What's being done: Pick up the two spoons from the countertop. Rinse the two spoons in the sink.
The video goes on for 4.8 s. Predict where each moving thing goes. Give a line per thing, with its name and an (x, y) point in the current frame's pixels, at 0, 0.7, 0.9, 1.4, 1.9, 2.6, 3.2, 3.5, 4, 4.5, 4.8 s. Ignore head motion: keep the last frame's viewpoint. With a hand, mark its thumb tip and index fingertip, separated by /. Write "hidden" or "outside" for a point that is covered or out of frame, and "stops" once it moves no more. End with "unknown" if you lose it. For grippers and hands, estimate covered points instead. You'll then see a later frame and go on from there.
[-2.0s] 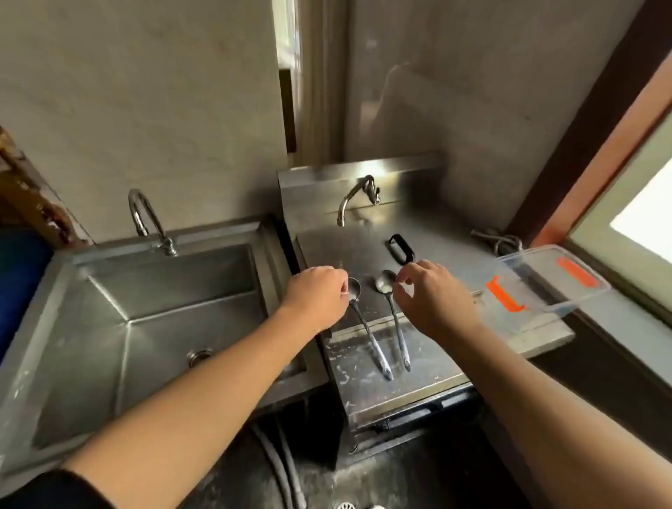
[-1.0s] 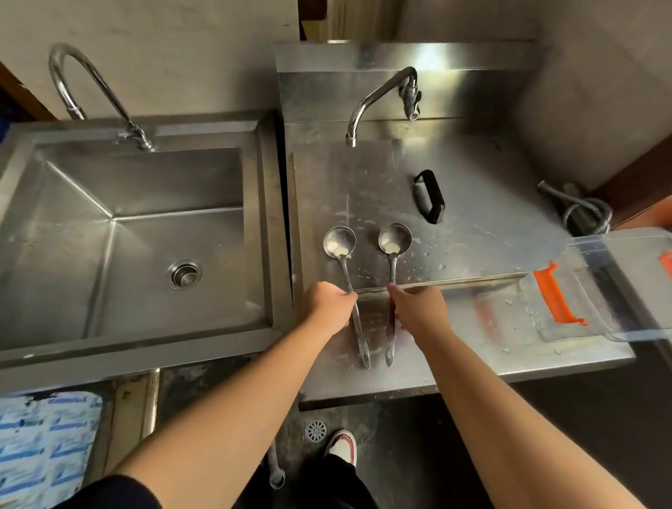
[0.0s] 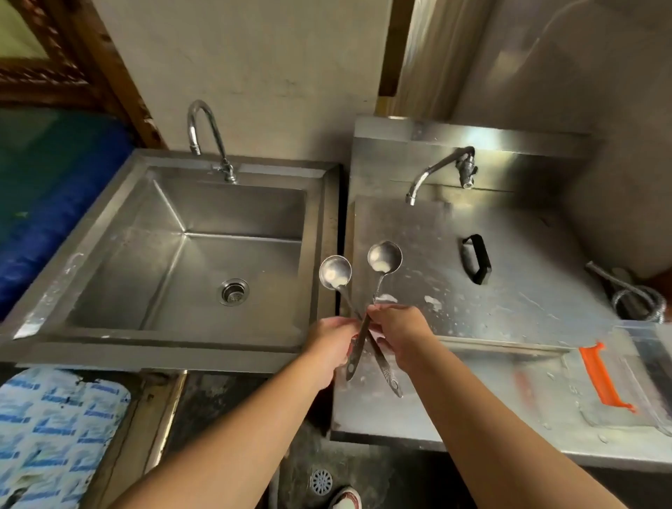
steel ladle spoon: (350, 303) (163, 261) (148, 255) (173, 233) (221, 211) (220, 203) (225, 208) stops
steel ladle spoon: (375, 297) (193, 255) (172, 251) (202, 222) (247, 195) (246, 195) (252, 198) stops
left hand: (361, 326)/(366, 331) (168, 280)/(167, 285) (149, 275)/(156, 277) (180, 242)/(183, 248) (183, 199)/(184, 201) (211, 173)/(211, 174) (209, 167)/(212, 171) (210, 170)/(211, 173) (205, 188)/(216, 184) (228, 197)/(219, 185) (221, 188)/(216, 187)
right hand: (370, 310)/(366, 312) (183, 278)/(167, 284) (163, 272)/(150, 279) (184, 225)/(198, 232) (229, 202)/(245, 203) (225, 197)/(243, 200) (229, 200)/(251, 202) stops

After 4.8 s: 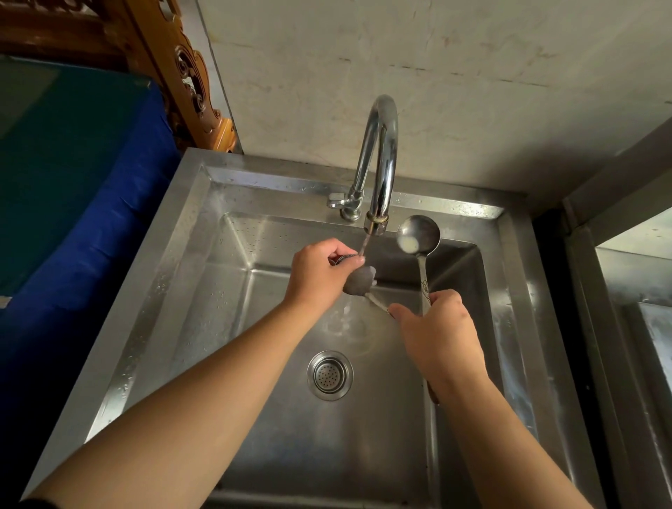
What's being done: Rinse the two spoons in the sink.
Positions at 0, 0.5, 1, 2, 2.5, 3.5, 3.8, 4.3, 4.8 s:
steel ladle spoon: (378, 303) (369, 305) (392, 295) (384, 293) (377, 309) (351, 316) (354, 328) (355, 336) (358, 327)
steel ladle spoon: (424, 284) (417, 289) (439, 276) (430, 275) (422, 287) (374, 289) (385, 299) (387, 306) (382, 302)
left hand: (362, 258)/(358, 260) (353, 292)/(351, 255) (366, 246)/(369, 242) (348, 263)/(366, 242) (371, 286)/(357, 262) (312, 252)/(316, 253) (342, 256)/(346, 241) (372, 283)/(367, 251) (352, 253)/(369, 239)
right hand: (397, 301)/(427, 300) (386, 303)/(413, 311) (410, 290)/(443, 294) (402, 291)/(430, 295) (395, 308)/(424, 308) (378, 304)/(384, 322) (379, 317)/(391, 329) (379, 323)/(393, 331) (383, 318)/(391, 333)

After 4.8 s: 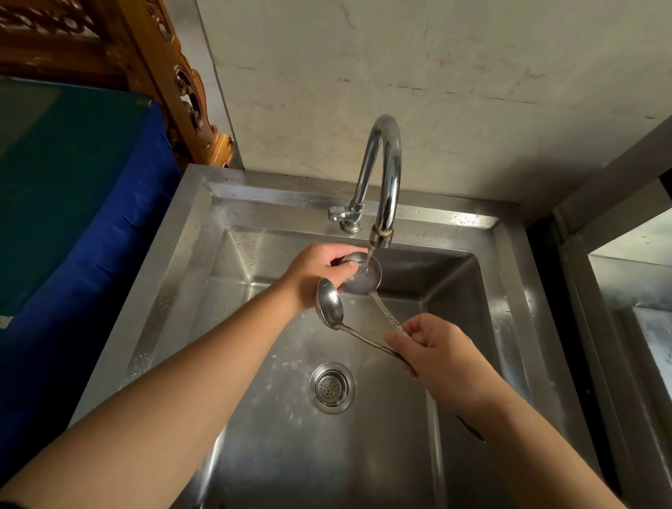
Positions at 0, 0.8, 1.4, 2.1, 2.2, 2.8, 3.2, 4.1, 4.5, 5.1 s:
steel ladle spoon: (364, 338) (363, 333) (360, 341) (362, 325) (360, 319) (381, 308) (376, 317) (354, 323) (351, 318) (376, 319)
steel ladle spoon: (387, 313) (386, 312) (387, 315) (391, 304) (386, 308) (388, 305) (398, 305) (375, 305) (368, 302) (396, 307)
left hand: (355, 265)/(372, 251) (353, 259)/(368, 256) (370, 258)/(372, 253) (334, 287)/(338, 285) (330, 295)/(330, 285) (345, 258)/(354, 268) (342, 263)/(357, 254) (313, 270)/(322, 246) (392, 270)/(359, 271) (349, 222)/(355, 253)
right hand: (389, 329)/(398, 343) (388, 327)/(396, 338) (387, 331)/(395, 341) (392, 325)/(391, 326) (388, 329)/(384, 325) (383, 326)/(394, 345) (396, 318)/(397, 350) (376, 315)/(373, 341) (370, 310)/(372, 339) (395, 318)/(394, 351)

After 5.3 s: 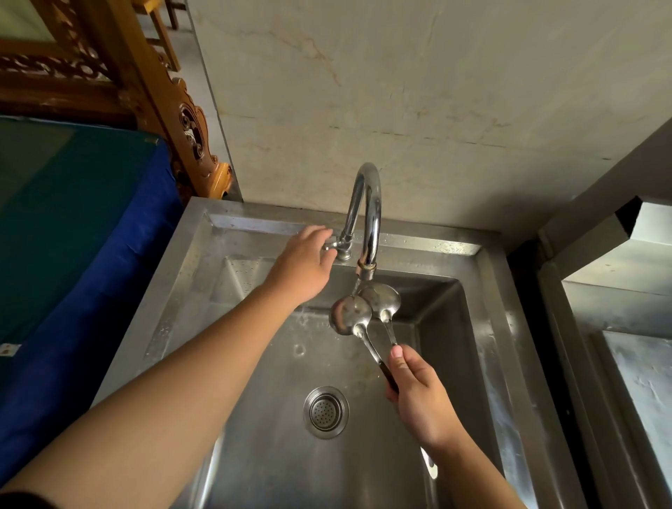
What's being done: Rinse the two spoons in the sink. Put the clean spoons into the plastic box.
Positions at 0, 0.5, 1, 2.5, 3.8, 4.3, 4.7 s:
steel ladle spoon: (372, 348) (373, 350) (360, 373) hidden hidden outside outside
steel ladle spoon: (392, 336) (394, 339) (380, 368) hidden hidden outside outside
left hand: (333, 247)/(330, 232) (329, 292)/(328, 271) (366, 382)/(379, 392) unknown
right hand: (391, 349)/(388, 379) (392, 350)/(391, 380) (378, 385)/(365, 410) unknown

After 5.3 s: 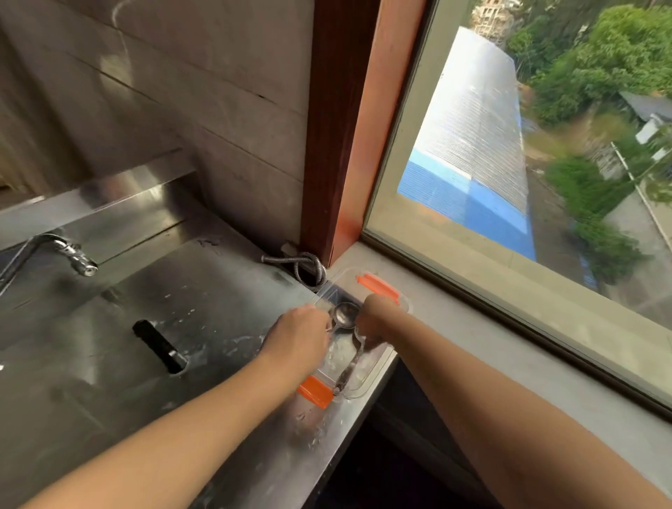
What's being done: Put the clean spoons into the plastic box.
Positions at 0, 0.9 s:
steel ladle spoon: (329, 327) (317, 341)
left hand: (327, 331)/(324, 327) (353, 390)/(355, 377)
right hand: (361, 336)/(364, 329) (375, 350)/(377, 354)

